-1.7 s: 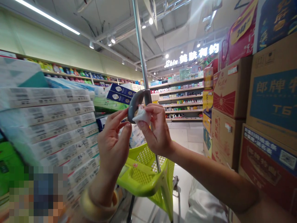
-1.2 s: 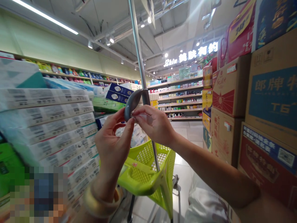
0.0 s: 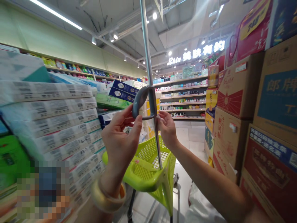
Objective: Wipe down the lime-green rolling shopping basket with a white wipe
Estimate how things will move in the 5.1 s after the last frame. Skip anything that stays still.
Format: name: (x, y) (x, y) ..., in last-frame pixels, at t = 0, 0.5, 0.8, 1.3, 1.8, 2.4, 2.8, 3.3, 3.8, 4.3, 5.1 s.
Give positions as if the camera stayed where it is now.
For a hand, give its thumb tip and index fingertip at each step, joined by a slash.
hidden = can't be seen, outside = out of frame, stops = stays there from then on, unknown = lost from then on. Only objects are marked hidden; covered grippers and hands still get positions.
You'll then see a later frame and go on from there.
lime-green rolling shopping basket: (152, 165) (147, 164) (143, 167) (141, 168) (147, 163) stops
white wipe: (159, 118) (157, 122) (156, 133) (150, 157) (147, 168) (150, 165) (150, 165) (145, 169) (143, 172) stops
left hand: (141, 116)/(134, 104) (141, 115)/(132, 104) (139, 115)/(131, 104) (115, 117)/(104, 106) (143, 166)/(143, 160) (138, 175)/(138, 168) (139, 176)/(138, 170) (142, 175)/(140, 165) unknown
right hand: (156, 116)/(157, 112) (156, 121)/(156, 111) (157, 133)/(158, 121) (150, 159)/(148, 149) (146, 175)/(143, 162) (149, 168)/(146, 158) (149, 168)/(146, 157) (145, 172)/(143, 166) (136, 186)/(133, 179) (138, 183)/(134, 180) (143, 173)/(137, 166)

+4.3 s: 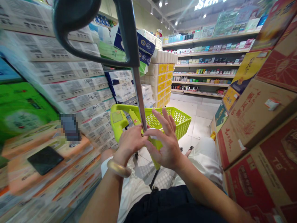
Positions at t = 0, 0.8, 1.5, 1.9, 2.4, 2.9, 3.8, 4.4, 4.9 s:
left hand: (147, 133)/(147, 130) (145, 134)/(144, 128) (144, 134)/(142, 127) (144, 133)/(142, 127) (144, 133)/(141, 127) (144, 134)/(141, 126) (144, 134)/(140, 128) (143, 133)/(139, 130) (141, 133)/(137, 131)
right hand: (146, 140)/(142, 137) (150, 133)/(144, 127) (151, 134)/(146, 129) (149, 138)/(144, 131) (149, 138)/(145, 129) (152, 137)/(146, 131) (149, 138)/(144, 131) stops

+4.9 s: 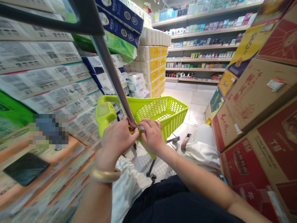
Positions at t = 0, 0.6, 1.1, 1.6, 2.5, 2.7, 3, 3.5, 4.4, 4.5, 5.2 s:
lime-green rolling shopping basket: (147, 118) (147, 118) (147, 120) (147, 123) (148, 123) (147, 124) (149, 124) (149, 122) stops
white wipe: (142, 128) (140, 128) (142, 128) (154, 125) (148, 128) (159, 126) (157, 125) (157, 125) (145, 126) stops
left hand: (136, 129)/(131, 127) (133, 129)/(129, 127) (130, 127)/(125, 127) (126, 125)/(122, 126) (125, 127)/(121, 129) (124, 126)/(121, 129) (108, 121)/(105, 114) (142, 132)/(142, 123) (138, 129)/(139, 125) stops
right hand: (144, 132)/(138, 127) (143, 133)/(136, 127) (145, 131)/(139, 126) (154, 129)/(149, 124) (150, 132)/(144, 128) (159, 129)/(154, 126) (158, 128)/(154, 124) (157, 128)/(152, 124) (146, 131)/(142, 125) stops

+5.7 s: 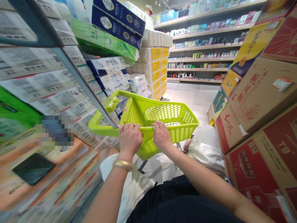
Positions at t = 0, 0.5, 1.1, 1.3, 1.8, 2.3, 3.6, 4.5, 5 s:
white wipe: (153, 128) (157, 127) (160, 128) (158, 128) (159, 129) (153, 128) (164, 127) (175, 126) (174, 127)
right hand: (156, 131)/(150, 126) (159, 131)/(154, 126) (161, 131)/(156, 127) (159, 132)/(154, 127) (160, 132)/(155, 127) (155, 132)/(150, 127) (165, 130)/(161, 125) (175, 130)/(171, 125) (175, 130)/(170, 126)

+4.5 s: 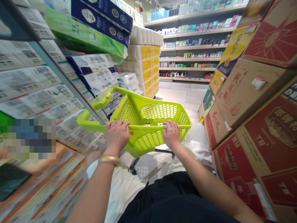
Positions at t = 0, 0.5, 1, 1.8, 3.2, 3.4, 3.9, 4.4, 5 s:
white wipe: (165, 126) (164, 127) (155, 127) (160, 127) (166, 129) (157, 128) (172, 128) (170, 130) (163, 130)
left hand: (127, 126)/(130, 125) (127, 126)/(129, 125) (127, 127)/(130, 125) (129, 127)/(132, 126) (152, 140)/(153, 126) (153, 141)/(153, 127) stops
right hand: (165, 129)/(162, 125) (165, 130)/(161, 126) (158, 131)/(153, 126) (162, 130)/(157, 126) (167, 132)/(163, 127) (159, 131)/(154, 128) (173, 133)/(168, 127) (172, 133)/(167, 128) (165, 134)/(160, 128)

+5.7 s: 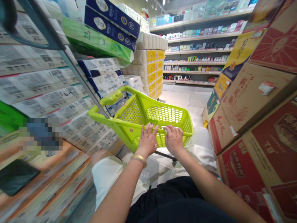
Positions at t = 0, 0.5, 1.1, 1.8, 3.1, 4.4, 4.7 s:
lime-green rolling shopping basket: (147, 120) (144, 117) (142, 117) (144, 120) (154, 117) (158, 116) (158, 116)
left hand: (154, 141)/(158, 126) (146, 136)/(147, 123) (150, 140)/(150, 127) (150, 139)/(146, 128) (148, 143)/(147, 134) stops
right hand: (168, 134)/(163, 129) (167, 136)/(162, 129) (156, 137)/(152, 131) (166, 148)/(161, 141) (162, 144)/(157, 137) (168, 142)/(162, 136) (158, 143)/(154, 138)

